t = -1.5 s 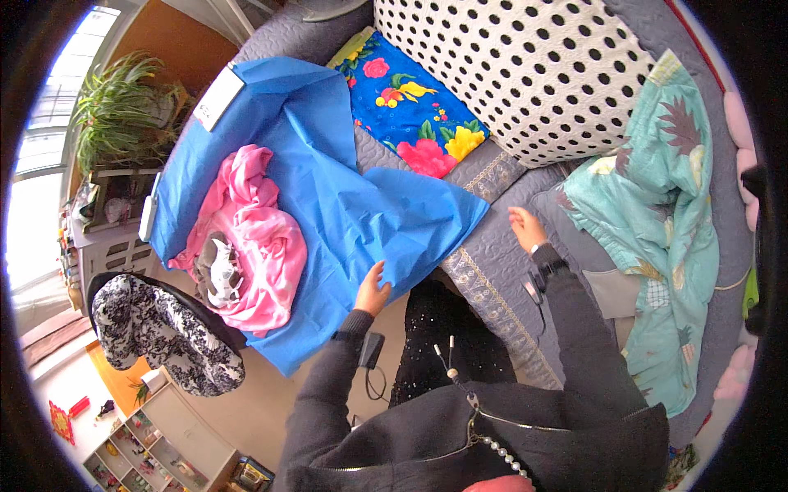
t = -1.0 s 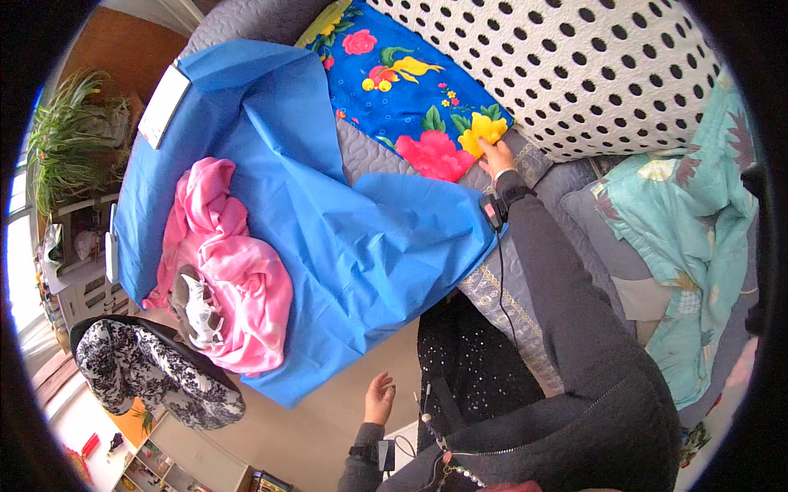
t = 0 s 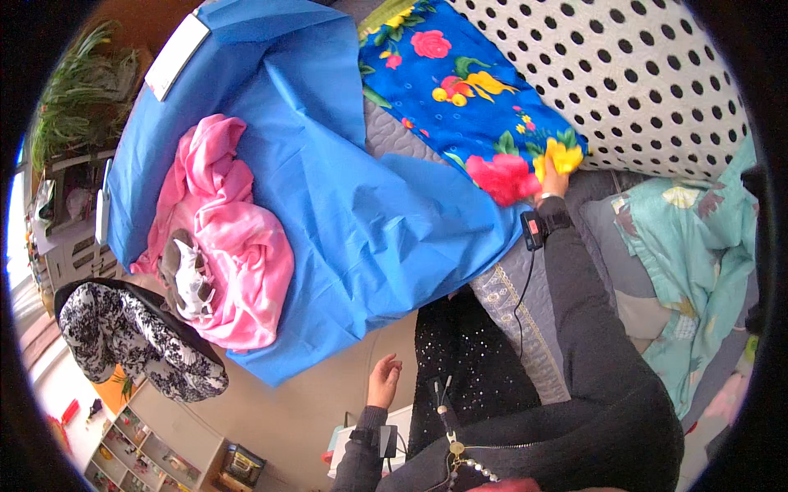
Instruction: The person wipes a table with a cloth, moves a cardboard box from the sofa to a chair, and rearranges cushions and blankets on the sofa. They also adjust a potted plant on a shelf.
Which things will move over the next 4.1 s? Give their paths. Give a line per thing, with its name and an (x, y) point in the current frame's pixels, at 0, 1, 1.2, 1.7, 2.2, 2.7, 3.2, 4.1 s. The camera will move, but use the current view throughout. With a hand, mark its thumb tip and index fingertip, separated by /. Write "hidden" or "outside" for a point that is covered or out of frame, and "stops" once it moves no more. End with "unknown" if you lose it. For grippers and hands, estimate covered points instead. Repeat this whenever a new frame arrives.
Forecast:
large blue sheet: (314, 191) (307, 208) (317, 196) (321, 194) (333, 196) (336, 205) (335, 207) (337, 198)
left hand: (396, 369)/(394, 356) (416, 334)/(399, 307) (419, 342)/(413, 313) (456, 296)/(439, 264) (505, 279)/(487, 240) (461, 297)/(468, 277) (406, 294)/(410, 280) (406, 286)/(404, 266)
right hand: (546, 160)/(548, 155) (428, 258)/(424, 244) (346, 155)/(372, 113) (302, 141)/(315, 145) (356, 150)/(361, 143) (457, 230)/(461, 190) (476, 191)/(492, 169) (509, 162)/(507, 140)

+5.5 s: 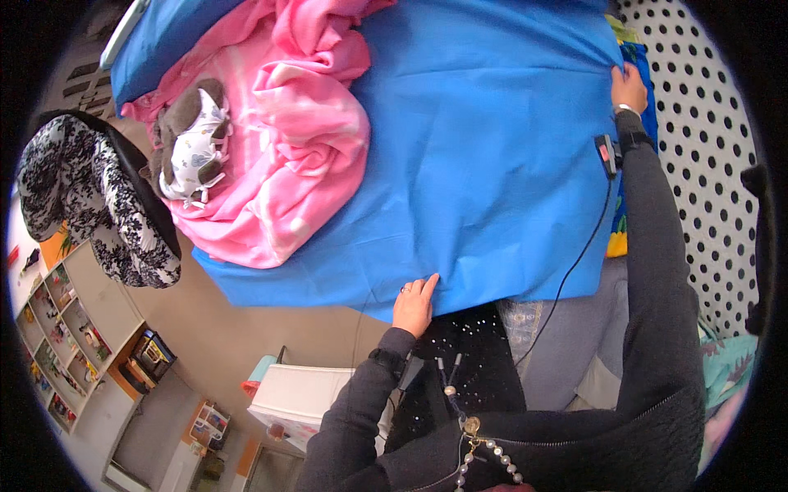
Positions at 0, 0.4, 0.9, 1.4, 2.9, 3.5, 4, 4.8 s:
large blue sheet: (412, 135) (414, 142) (427, 159) (412, 149) (412, 169) (416, 156) (408, 151) (418, 142)
left hand: (425, 302)/(434, 277) (436, 304)/(453, 280) (458, 303)/(467, 284) (432, 355)/(436, 339) (518, 294)/(517, 273) (524, 275)/(514, 269) (495, 271)/(492, 256) (384, 264)/(390, 259)
right hand: (614, 68)/(622, 63) (580, 213)/(588, 188) (581, 272)/(583, 260) (589, 276)/(599, 265) (525, 281)/(538, 264) (552, 261)/(555, 255) (556, 255)/(554, 253) (603, 214)/(606, 221)

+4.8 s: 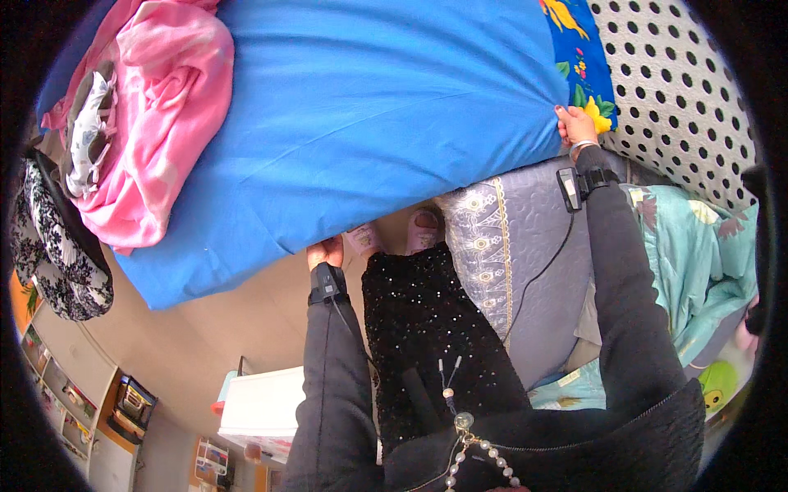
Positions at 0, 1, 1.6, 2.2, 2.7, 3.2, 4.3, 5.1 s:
large blue sheet: (314, 74) (268, 126) (265, 112) (281, 154) (287, 147) (206, 118) stops
left hand: (307, 225)/(312, 218) (223, 239)/(209, 239) (237, 326)/(233, 320) (163, 284)/(167, 281) (171, 295)/(165, 294) (210, 427)/(208, 417) outside (138, 477)/(138, 474)
right hand: (553, 105)/(558, 113) (452, 204)/(437, 179) (416, 210)/(391, 187) (225, 359)/(203, 353) (246, 342)/(240, 326) (283, 343)/(279, 331) (257, 418)/(282, 396) (145, 369)/(148, 360)

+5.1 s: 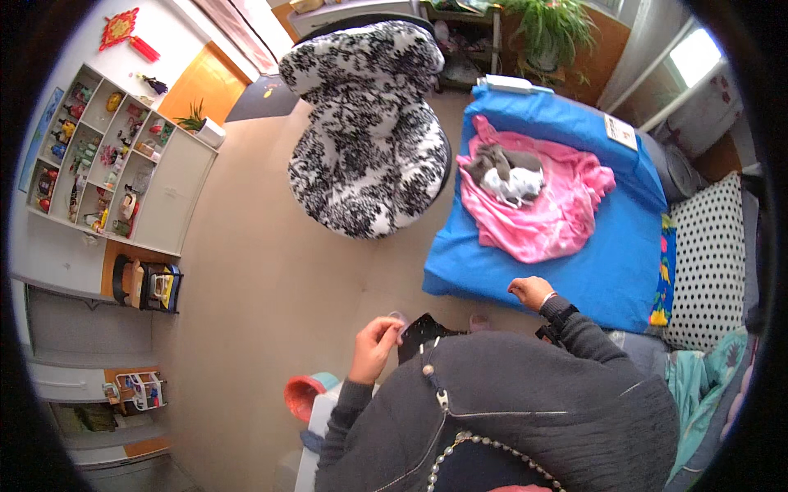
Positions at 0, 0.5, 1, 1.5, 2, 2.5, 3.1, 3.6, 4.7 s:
left hand: (396, 327)/(402, 326) (254, 303)/(260, 303) (199, 220)/(202, 220) (191, 174)/(193, 173) (223, 99)/(226, 100) (254, 54)/(257, 55) (317, 19)/(318, 21) (366, 21)/(377, 24) (446, 42)/(449, 51)
right hand: (514, 291)/(512, 290) (396, 258)/(397, 259) (325, 189)/(327, 191) (310, 50)/(313, 37) (312, 50)/(318, 44) (315, 50)/(320, 50) (309, 49)/(310, 49) (324, 46)/(336, 41) (330, 54)/(333, 65)

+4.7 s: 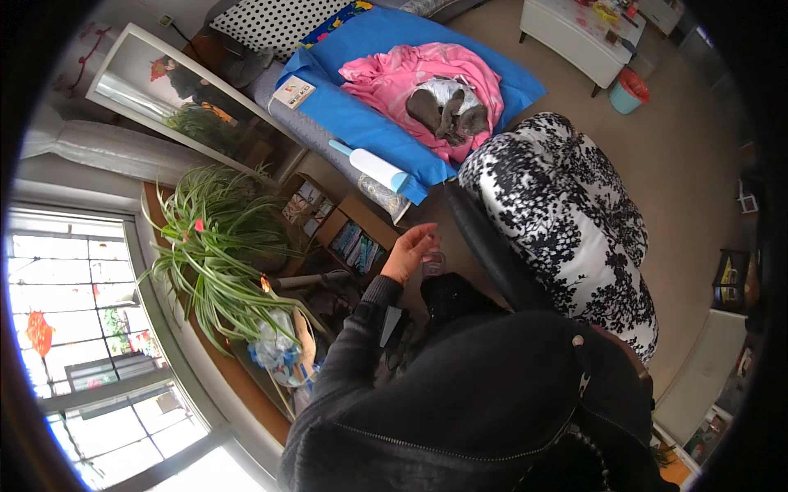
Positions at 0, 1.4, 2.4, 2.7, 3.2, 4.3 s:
large blue sheet: (357, 105) (357, 105) (357, 105) (318, 99) (325, 93) (391, 108)
white and blue lint brush: (373, 166) (373, 166) (372, 184) (395, 123) (373, 154) (372, 155)
left hand: (429, 238)/(433, 226) (414, 174)/(422, 168) (358, 209)/(363, 207) (380, 172)/(383, 178) (383, 179)/(382, 188) (357, 163)/(347, 161)
right hand: (588, 354)/(593, 326) (542, 245)/(538, 221) (391, 209)/(397, 182) (414, 157)/(420, 130) (397, 176)/(396, 151) (392, 173)/(396, 146)

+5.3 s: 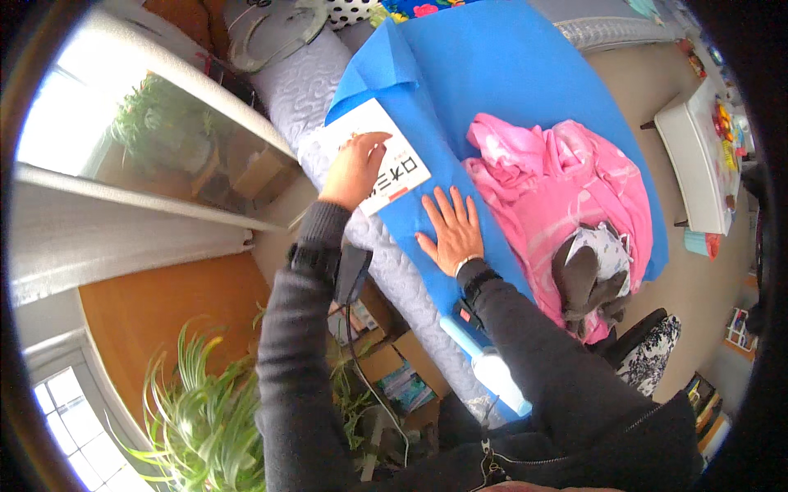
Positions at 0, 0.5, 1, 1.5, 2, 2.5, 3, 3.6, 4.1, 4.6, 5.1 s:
large blue sheet: (458, 135) (454, 121) (446, 118) (447, 133) (456, 151) (459, 169) (473, 234) (488, 234) (481, 226) (458, 169) (451, 159)
white and blue lint brush: (492, 371) (492, 371) (492, 371) (492, 371) (492, 371) (492, 371) (492, 371) (516, 376) (504, 351) (507, 361) (507, 361)
white book: (376, 156) (376, 156) (376, 156) (376, 156) (376, 156) (376, 156) (376, 156) (376, 156) (376, 156) (376, 156) (346, 162)
left hand: (381, 152)/(389, 142) (336, 67)/(327, 56) (335, 103)/(306, 86) (313, 113)/(289, 112) (364, 196)/(365, 204) (389, 222)/(387, 228) (402, 244)/(400, 256) (444, 305)/(431, 319) (445, 329)/(439, 342) (388, 264)/(380, 264) (328, 176)/(332, 174)
right hand: (422, 234)/(429, 197) (423, 242)/(428, 206) (426, 243)/(429, 208) (426, 244)/(424, 209) (416, 253)/(423, 210) (416, 274)/(416, 250) (535, 343)/(540, 321) (514, 408)/(535, 377) (503, 386)/(527, 358) (467, 239)/(463, 211) (446, 241)/(436, 217)

